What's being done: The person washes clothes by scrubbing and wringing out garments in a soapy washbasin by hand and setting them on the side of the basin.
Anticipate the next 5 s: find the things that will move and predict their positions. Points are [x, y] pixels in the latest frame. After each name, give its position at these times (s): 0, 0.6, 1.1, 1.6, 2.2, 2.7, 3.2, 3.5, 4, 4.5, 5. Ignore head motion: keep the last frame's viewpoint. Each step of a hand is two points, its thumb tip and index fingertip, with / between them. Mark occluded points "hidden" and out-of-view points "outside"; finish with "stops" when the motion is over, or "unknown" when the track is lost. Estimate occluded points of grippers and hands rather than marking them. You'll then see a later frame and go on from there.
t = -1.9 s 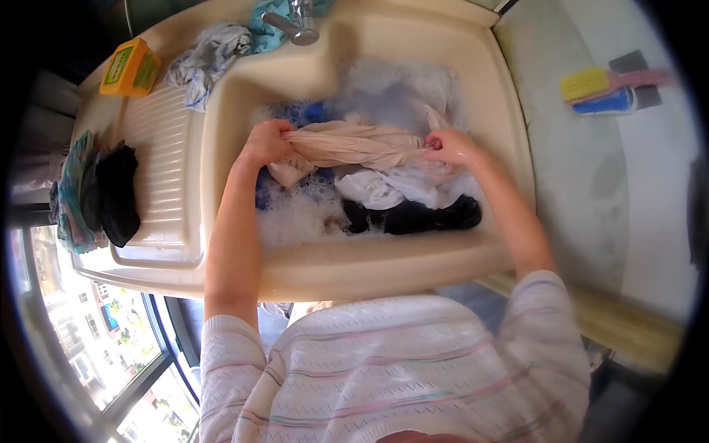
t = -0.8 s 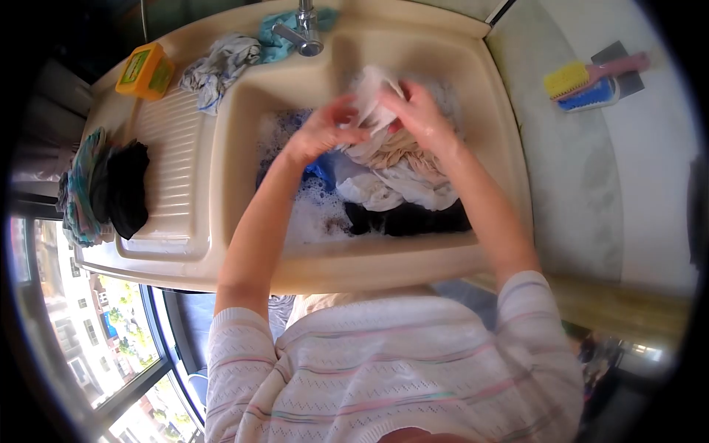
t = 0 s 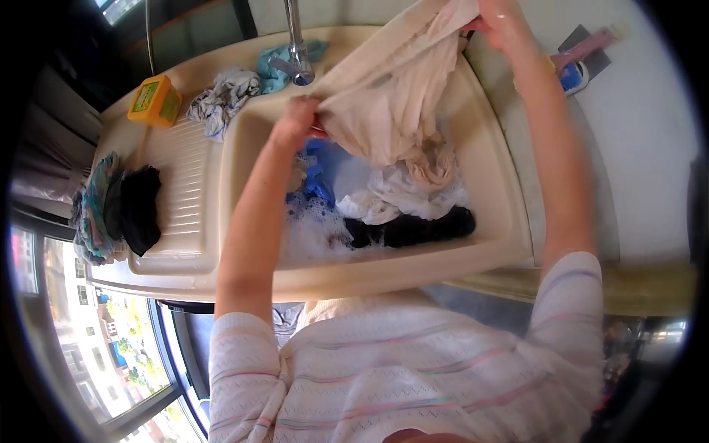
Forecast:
beige garment: [388, 100] [378, 118] [372, 127] [381, 132] [363, 139] [357, 118] [372, 160] [371, 160] [383, 149] [381, 169] [385, 177]

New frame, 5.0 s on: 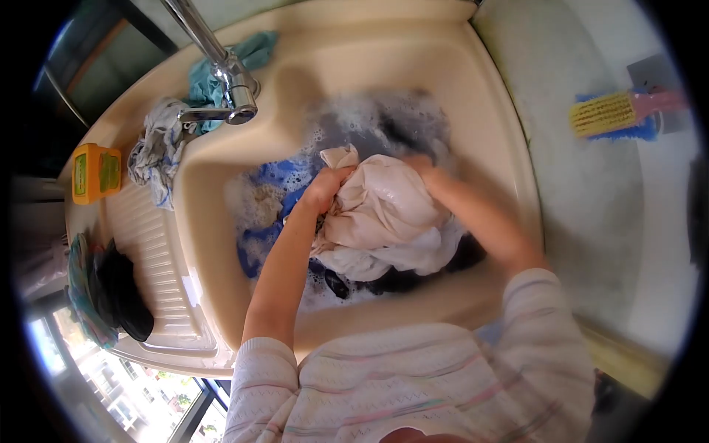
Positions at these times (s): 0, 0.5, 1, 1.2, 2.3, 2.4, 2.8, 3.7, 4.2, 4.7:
beige garment: [379, 202] [378, 199] [372, 189] [370, 188] [365, 187] [368, 195] [363, 168] [378, 171] [371, 182] [371, 180]
left hand: [353, 166]/[359, 170] [339, 177]/[350, 180] [335, 181]/[346, 184] [341, 178]/[347, 184] [334, 166]/[344, 157] [341, 166]/[348, 156] [325, 143]/[338, 144] [331, 166]/[341, 163] [340, 152]/[343, 149] [331, 165]/[342, 161]
right hand: [396, 179]/[393, 176] [408, 161]/[405, 158] [445, 225]/[443, 221] [420, 176]/[419, 163] [325, 158]/[332, 157] [328, 158]/[338, 157] [394, 105]/[399, 110] [323, 170]/[329, 169] [377, 132]/[383, 128] [326, 158]/[331, 159]

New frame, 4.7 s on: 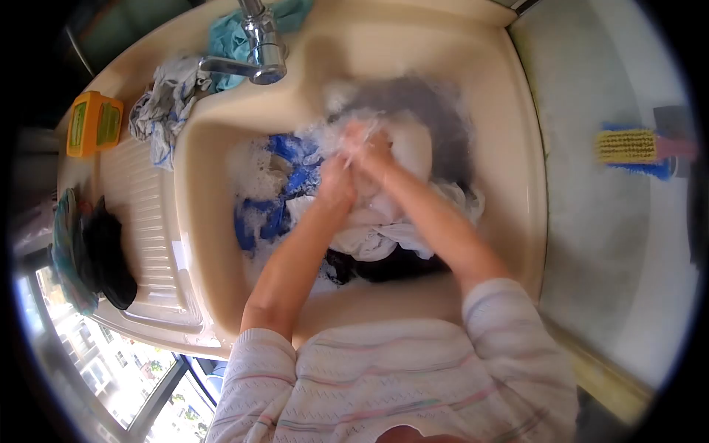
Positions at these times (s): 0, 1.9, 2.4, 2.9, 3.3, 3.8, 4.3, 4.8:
beige garment: [388, 166] [357, 157] [339, 196] [345, 158] [356, 157] [357, 170] [354, 156] [337, 174]
left hand: [349, 145]/[359, 142] [342, 150]/[341, 134] [334, 127]/[345, 130] [316, 117]/[319, 116] [336, 135]/[337, 129] [341, 129]/[349, 128] [335, 132]/[338, 131] [341, 131]/[350, 132]
right hand: [345, 137]/[349, 138] [407, 121]/[405, 120] [332, 159]/[333, 153] [444, 92]/[446, 100] [422, 106]/[421, 102] [362, 109]/[370, 109] [404, 121]/[408, 118] [320, 151]/[332, 146]

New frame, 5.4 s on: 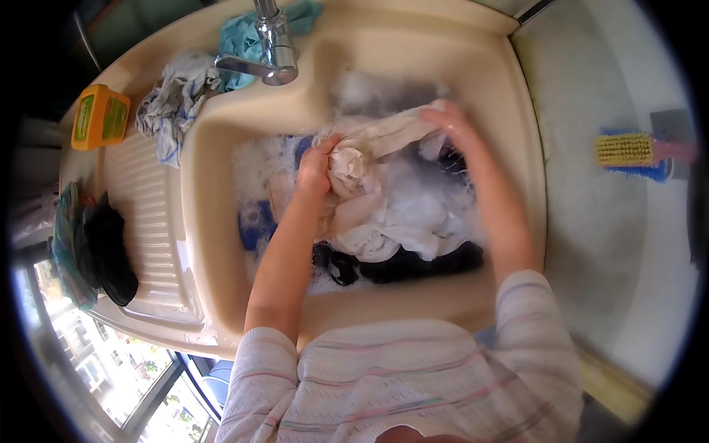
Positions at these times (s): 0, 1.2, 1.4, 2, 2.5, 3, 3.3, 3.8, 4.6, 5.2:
beige garment: [357, 166] [365, 164] [349, 177] [373, 156] [359, 175] [332, 149] [329, 167] [338, 182] [372, 137] [384, 159]
left hand: [340, 134]/[341, 138] [331, 120]/[348, 124] [331, 139]/[348, 138] [340, 120]/[354, 123] [341, 130]/[346, 126] [331, 203]/[323, 192] [302, 174]/[306, 180] [222, 165]/[229, 162] [337, 113]/[356, 116] [351, 150]/[353, 145]
right hand: [413, 120]/[412, 117] [383, 123]/[392, 118] [322, 183]/[329, 174] [396, 109]/[409, 107] [366, 132]/[374, 127] [376, 192]/[379, 173] [355, 197]/[362, 175] [484, 80]/[477, 91] [402, 120]/[404, 120] [352, 155]/[356, 158]

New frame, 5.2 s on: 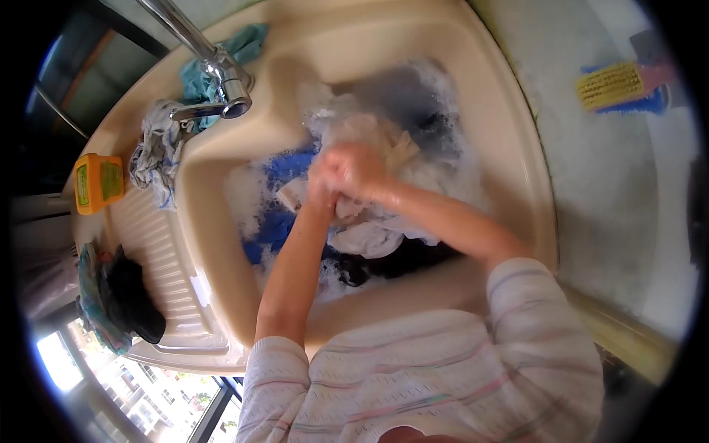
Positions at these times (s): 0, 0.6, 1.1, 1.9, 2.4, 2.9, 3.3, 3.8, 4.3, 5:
beige garment: [366, 155] [352, 153] [357, 184] [354, 163] [355, 183] [361, 176] [351, 170] [351, 176] [346, 173] [341, 171]
left hand: [334, 154]/[336, 148] [313, 144]/[317, 137] [328, 163]/[336, 158] [316, 151]/[317, 142] [323, 159]/[336, 155] [339, 178]/[328, 156] [308, 142]/[327, 141] [329, 164]/[339, 161] [322, 164]/[333, 159] [319, 163]/[329, 160]
right hand: [328, 161]/[335, 163] [387, 104]/[394, 106] [335, 151]/[337, 153] [383, 114]/[394, 114] [330, 139]/[336, 143] [363, 126]/[366, 109] [357, 130]/[359, 127] [341, 108]/[351, 104] [415, 177]/[418, 172] [362, 140]/[364, 131]

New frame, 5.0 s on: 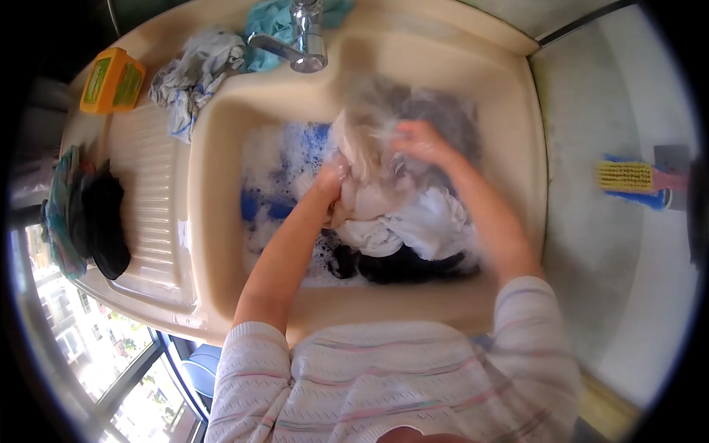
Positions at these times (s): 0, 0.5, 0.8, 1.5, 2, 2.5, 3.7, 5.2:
beige garment: [363, 166] [374, 166] [383, 171] [372, 177] [390, 149] [377, 172] [376, 170] [388, 148]
left hand: [345, 151]/[354, 151] [346, 127]/[370, 133] [372, 136]/[373, 134] [348, 122]/[369, 130] [362, 141]/[352, 134] [349, 120]/[368, 129] [347, 121]/[370, 125] [370, 131]/[358, 111]
right hand: [396, 145]/[399, 137] [335, 188]/[343, 176] [409, 119]/[419, 120] [367, 158]/[378, 140] [439, 110]/[443, 108] [386, 139]/[392, 134] [383, 148]/[389, 142] [431, 116]/[438, 119]

